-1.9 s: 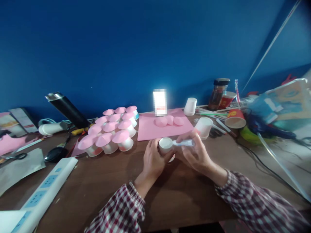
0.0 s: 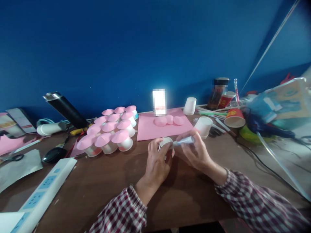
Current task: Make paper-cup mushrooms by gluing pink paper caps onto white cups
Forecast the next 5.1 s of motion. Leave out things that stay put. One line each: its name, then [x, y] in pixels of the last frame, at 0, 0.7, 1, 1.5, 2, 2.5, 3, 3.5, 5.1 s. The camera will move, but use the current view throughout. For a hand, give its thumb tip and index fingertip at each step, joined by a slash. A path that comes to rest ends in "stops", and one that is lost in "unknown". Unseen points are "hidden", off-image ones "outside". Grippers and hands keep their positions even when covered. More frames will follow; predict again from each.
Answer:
glue stick: [185, 141] [188, 135] [194, 142] [205, 147] [205, 149] stops
left hand: [169, 151]/[172, 144] [170, 150]/[167, 140] [171, 151]/[172, 144] [168, 149]/[173, 145] [169, 148]/[171, 145] [168, 148]/[172, 144] [168, 148]/[170, 146] [166, 149]/[169, 147] [169, 150]/[162, 139]
right hand: [183, 143]/[183, 139] [186, 136]/[187, 133] [194, 143]/[192, 139] [205, 147]/[205, 144] [188, 150]/[184, 143] [171, 145]/[169, 136] [171, 145]/[169, 136] [171, 145]/[168, 136] [173, 120]/[173, 116]

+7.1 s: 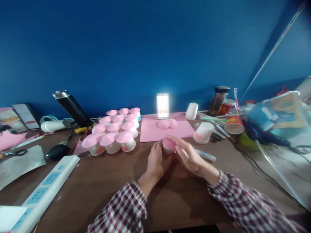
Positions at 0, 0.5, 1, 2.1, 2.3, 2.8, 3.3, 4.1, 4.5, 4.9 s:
left hand: [172, 154]/[165, 139] [172, 156]/[166, 141] [159, 144]/[163, 144] [162, 141]/[163, 145] stops
right hand: [176, 145]/[166, 137] [174, 149]/[164, 137] [173, 150]/[163, 138] [173, 144]/[170, 134] [169, 150]/[169, 134] [168, 152]/[170, 132] [171, 146]/[170, 134] [171, 146]/[170, 133] [168, 148]/[170, 133] [171, 145]/[170, 133]

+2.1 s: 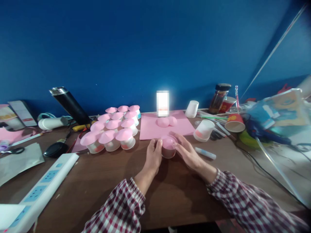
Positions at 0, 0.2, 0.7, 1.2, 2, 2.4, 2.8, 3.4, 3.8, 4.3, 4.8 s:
left hand: [162, 139]/[163, 143] [161, 139]/[162, 143] [160, 139]/[161, 144] [160, 139]/[162, 143] [160, 139]/[162, 143] [161, 139]/[162, 143] [160, 139]/[162, 143] [159, 139]/[159, 143] [169, 142]/[162, 139] [170, 143]/[162, 139] [172, 145]/[162, 138]
right hand: [174, 142]/[170, 132] [169, 148]/[169, 132] [168, 150]/[170, 130] [171, 143]/[170, 132] [171, 143]/[170, 131] [168, 146]/[170, 130] [171, 142]/[170, 131] [168, 154]/[170, 131] [169, 152]/[170, 131] stops

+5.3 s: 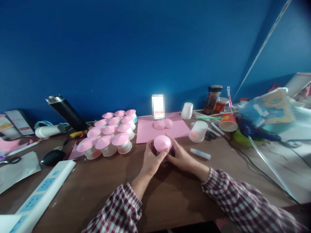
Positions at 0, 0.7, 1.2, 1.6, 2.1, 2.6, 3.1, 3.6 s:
left hand: [167, 148]/[158, 141] [153, 143]/[158, 143] [155, 143]/[158, 144] stops
right hand: [165, 154]/[165, 132] [169, 153]/[165, 150] [168, 154]/[162, 152] [172, 150]/[167, 148] [171, 151]/[166, 151] [170, 153]/[166, 154] [168, 152]/[168, 135] [165, 157]/[166, 135]

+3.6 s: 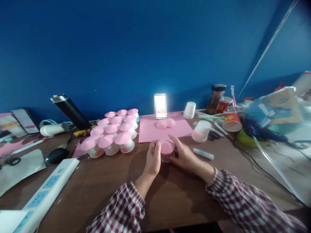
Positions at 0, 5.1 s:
white paper cup: [166, 157] [105, 111]
pink paper cap: [166, 146] [99, 105]
right hand: [168, 156]/[168, 134] [107, 112]/[112, 103]

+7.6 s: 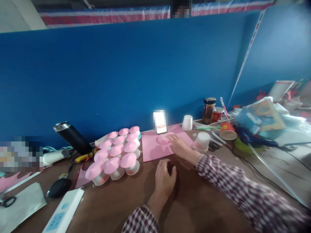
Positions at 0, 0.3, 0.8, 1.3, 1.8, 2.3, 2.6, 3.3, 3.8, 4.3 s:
glue stick: hidden hidden hidden hidden [201, 163] [188, 157] [179, 152] [188, 149] [189, 147] [187, 149]
pink paper cap: [162, 139] [162, 139] [167, 145] [170, 163] [170, 163] [168, 163] [170, 163] [177, 155] [177, 158] [176, 158]
left hand: [172, 167]/[172, 162] [171, 167]/[170, 162] [167, 161]/[160, 154] [167, 163]/[169, 163] [168, 164]/[169, 162] [165, 165]/[168, 161] [166, 165]/[172, 163] [177, 150]/[173, 147] [182, 155]/[180, 152] [177, 154]/[176, 152]
right hand: [171, 143]/[165, 137] [164, 138]/[159, 137] [169, 146]/[166, 141] [190, 165]/[185, 157] [201, 164]/[197, 162] unknown

